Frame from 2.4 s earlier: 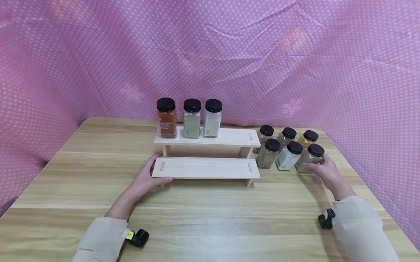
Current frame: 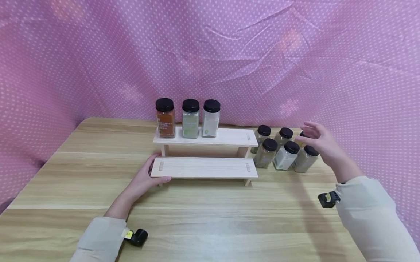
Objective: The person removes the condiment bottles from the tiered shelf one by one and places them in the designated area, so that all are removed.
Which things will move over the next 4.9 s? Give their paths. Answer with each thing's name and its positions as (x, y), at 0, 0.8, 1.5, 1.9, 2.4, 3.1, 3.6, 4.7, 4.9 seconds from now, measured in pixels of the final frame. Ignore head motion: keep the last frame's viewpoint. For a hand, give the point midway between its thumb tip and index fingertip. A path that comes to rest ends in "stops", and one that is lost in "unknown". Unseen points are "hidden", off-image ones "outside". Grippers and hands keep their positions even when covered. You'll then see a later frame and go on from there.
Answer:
black-lidded jar of white seasoning: (211, 119) (211, 119) (211, 119) (211, 119) (211, 119) (211, 119) (211, 120) (227, 126) (231, 133)
right hand: (297, 129) (261, 126) (236, 126) (224, 125) (212, 121) (205, 118) (205, 117) (222, 125) (225, 131)

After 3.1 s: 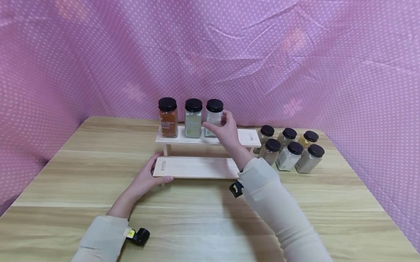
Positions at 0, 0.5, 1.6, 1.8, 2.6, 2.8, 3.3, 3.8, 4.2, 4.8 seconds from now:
black-lidded jar of white seasoning: (214, 119) (214, 119) (230, 126) (234, 133) (250, 151) (257, 155) (271, 165) (280, 169) (279, 170) (276, 170)
right hand: (208, 117) (208, 117) (224, 125) (228, 131) (245, 150) (251, 155) (265, 163) (273, 168) (272, 169) (269, 169)

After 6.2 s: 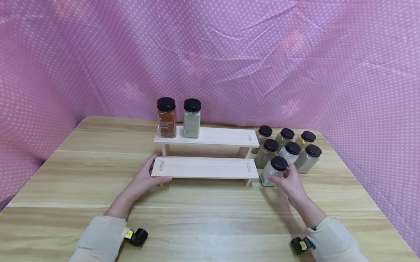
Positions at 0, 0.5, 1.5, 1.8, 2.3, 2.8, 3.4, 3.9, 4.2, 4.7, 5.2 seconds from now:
right hand: (270, 169) (278, 163) (276, 142) (266, 134) (245, 130) (222, 128) (202, 125) (192, 121) (188, 120) stops

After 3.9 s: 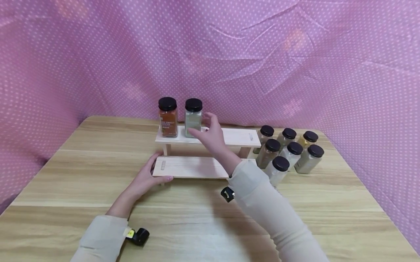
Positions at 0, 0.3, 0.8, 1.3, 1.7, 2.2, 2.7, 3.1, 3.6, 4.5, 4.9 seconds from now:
black-lidded jar of pale green seasoning: (193, 119) (193, 119) (193, 119) (193, 120) (196, 120) (204, 123) (215, 128) (233, 129) (264, 130) (307, 143) (317, 153)
right hand: (194, 121) (189, 120) (188, 118) (187, 119) (190, 120) (198, 123) (209, 129) (226, 129) (255, 130) (299, 142) (311, 151)

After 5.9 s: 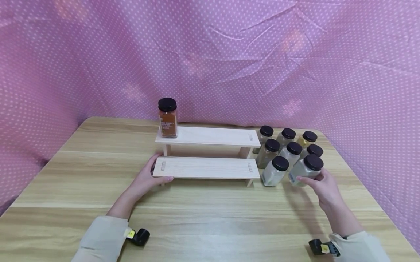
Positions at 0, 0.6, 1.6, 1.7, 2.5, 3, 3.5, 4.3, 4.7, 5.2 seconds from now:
right hand: (298, 170) (294, 173) (292, 173) (291, 173) (292, 171) (300, 165) (306, 153) (287, 130) (265, 124) (244, 121)

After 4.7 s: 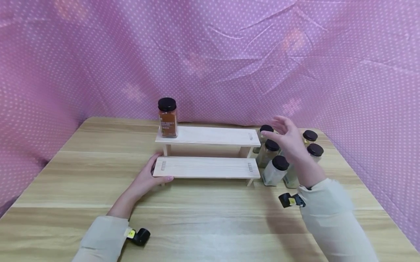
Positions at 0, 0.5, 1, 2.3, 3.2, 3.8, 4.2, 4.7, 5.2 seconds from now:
black-lidded jar of red spice: (168, 119) (168, 119) (168, 119) (168, 119) (169, 118) (169, 119) (174, 120) (186, 120) (200, 124)
right hand: (265, 124) (244, 121) (218, 120) (173, 120) (164, 119) (164, 119) (169, 120) (179, 121) (193, 126)

